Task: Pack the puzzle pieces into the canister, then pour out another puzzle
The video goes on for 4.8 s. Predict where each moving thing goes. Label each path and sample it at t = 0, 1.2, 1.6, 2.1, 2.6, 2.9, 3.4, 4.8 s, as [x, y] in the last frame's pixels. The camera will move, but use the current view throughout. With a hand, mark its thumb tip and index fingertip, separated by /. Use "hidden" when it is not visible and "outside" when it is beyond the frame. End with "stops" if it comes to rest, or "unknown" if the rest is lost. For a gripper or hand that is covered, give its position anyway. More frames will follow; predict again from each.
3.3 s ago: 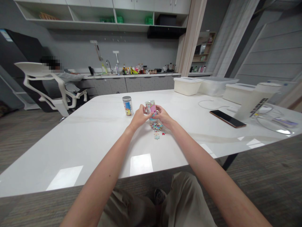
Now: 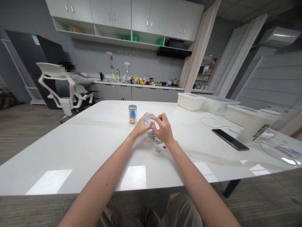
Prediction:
clear plastic canister: [149, 119] [149, 124] [147, 123] [144, 120] [142, 117] [140, 116] [140, 116] hidden
cartoon picture sheet: [150, 120] [152, 126] [151, 124] [156, 119] [168, 112] [163, 116] [163, 118] [159, 115]
left hand: [154, 125]/[153, 118] [153, 130]/[153, 123] [151, 130]/[151, 122] [149, 126]/[148, 119] [146, 121]/[139, 117] [144, 116]/[136, 111] [157, 116]/[155, 114] [150, 116]/[143, 114]
right hand: [152, 123]/[150, 119] [156, 124]/[153, 124] [155, 124]/[153, 125] [165, 116]/[163, 117] [175, 113]/[175, 114] [165, 117]/[165, 114] [171, 111]/[170, 114] [167, 115]/[169, 116]

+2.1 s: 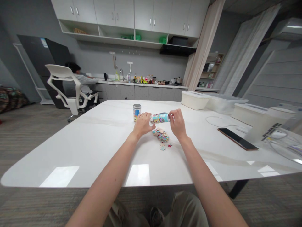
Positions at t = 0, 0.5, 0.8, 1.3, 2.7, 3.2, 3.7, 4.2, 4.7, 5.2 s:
cartoon picture sheet: [160, 118] [172, 111] [167, 115] [167, 117] [163, 114] [162, 113] [162, 114] [160, 115] stops
left hand: [154, 124]/[153, 117] [150, 120]/[144, 115] [149, 115]/[140, 110] [162, 115]/[159, 113] [155, 115]/[147, 113] [153, 112]/[146, 110] [154, 112]/[147, 112] [153, 110]/[145, 113] [153, 109]/[148, 107] [153, 113]/[153, 111]
right hand: [170, 115]/[168, 116] [180, 111]/[179, 112] [170, 115]/[170, 113] [176, 110]/[174, 112] [172, 113]/[174, 114] [174, 112]/[173, 115] [174, 111]/[172, 113] [174, 110]/[170, 114] [164, 116]/[166, 116] [163, 117]/[164, 119]

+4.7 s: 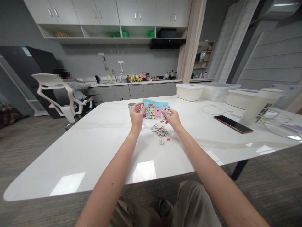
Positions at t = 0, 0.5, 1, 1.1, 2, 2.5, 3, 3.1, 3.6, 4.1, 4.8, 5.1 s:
cartoon picture sheet: [155, 110] [155, 112] [156, 113] [156, 113] [132, 129] [133, 142] [125, 144] [123, 143] stops
left hand: [148, 106]/[142, 104] [149, 110]/[148, 108] [150, 109]/[150, 112] [148, 109]/[148, 112] [122, 124]/[121, 125] [128, 141]/[130, 133] [143, 144]/[137, 141] [146, 139]/[140, 136] [153, 129]/[153, 127] [154, 131]/[155, 132] [153, 129]/[152, 130] [154, 131]/[153, 132]
right hand: [160, 111]/[162, 111] [158, 113]/[160, 114] [160, 115]/[159, 113] [161, 113]/[159, 115] [161, 118]/[160, 123] [157, 125]/[158, 126] [155, 128]/[153, 124] [155, 127]/[153, 124] [155, 127]/[154, 122] [155, 126]/[154, 122] stops

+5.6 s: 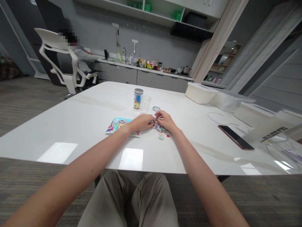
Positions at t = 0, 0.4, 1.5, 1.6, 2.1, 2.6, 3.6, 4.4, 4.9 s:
clear plastic canister: [146, 103] [146, 103] [146, 103] [146, 103] [146, 103] [146, 103] [147, 103] [155, 104] [173, 109]
left hand: [153, 123]/[154, 124] [151, 121]/[153, 120] [153, 122]/[153, 123] [153, 122]/[153, 124] [153, 122]/[153, 122] [155, 124]/[152, 122] [149, 111]/[147, 109] [152, 114]/[150, 104] [149, 117]/[148, 112]
right hand: [158, 120]/[155, 116] [160, 118]/[156, 117] [159, 119]/[156, 119] [158, 118]/[156, 119] [158, 119]/[155, 119] [156, 122]/[153, 121] [154, 123]/[155, 123] [153, 115]/[153, 110] [169, 112]/[175, 110]

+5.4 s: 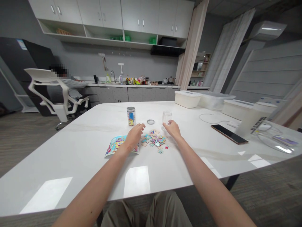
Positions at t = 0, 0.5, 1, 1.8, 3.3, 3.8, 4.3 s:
left hand: [139, 132]/[145, 129] [141, 133]/[145, 128] [142, 131]/[142, 130] [141, 131]/[141, 129] [137, 135]/[134, 133] [143, 139]/[144, 138] [143, 139]/[143, 136]
right hand: [163, 123]/[167, 122] [166, 118]/[167, 114] [147, 125]/[148, 123] [162, 122]/[167, 119] [155, 127]/[153, 125] [147, 138]/[146, 132] [151, 139]/[150, 140]

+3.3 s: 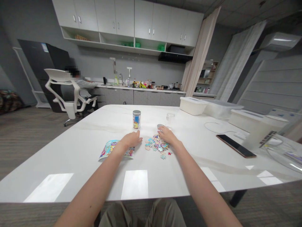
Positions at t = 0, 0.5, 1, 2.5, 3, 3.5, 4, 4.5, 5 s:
left hand: [141, 138]/[138, 136] [147, 142]/[147, 141] [147, 143]/[147, 140] [150, 145]/[149, 143] [149, 145]/[150, 143] [149, 145]/[149, 141] [146, 145]/[147, 143] [148, 146]/[148, 143] [149, 146]/[148, 144]
right hand: [159, 131]/[157, 130] [151, 142]/[150, 136] [155, 144]/[154, 144] [153, 145]/[151, 143] [153, 145]/[152, 143] [155, 145]/[153, 143] [156, 145]/[154, 143] stops

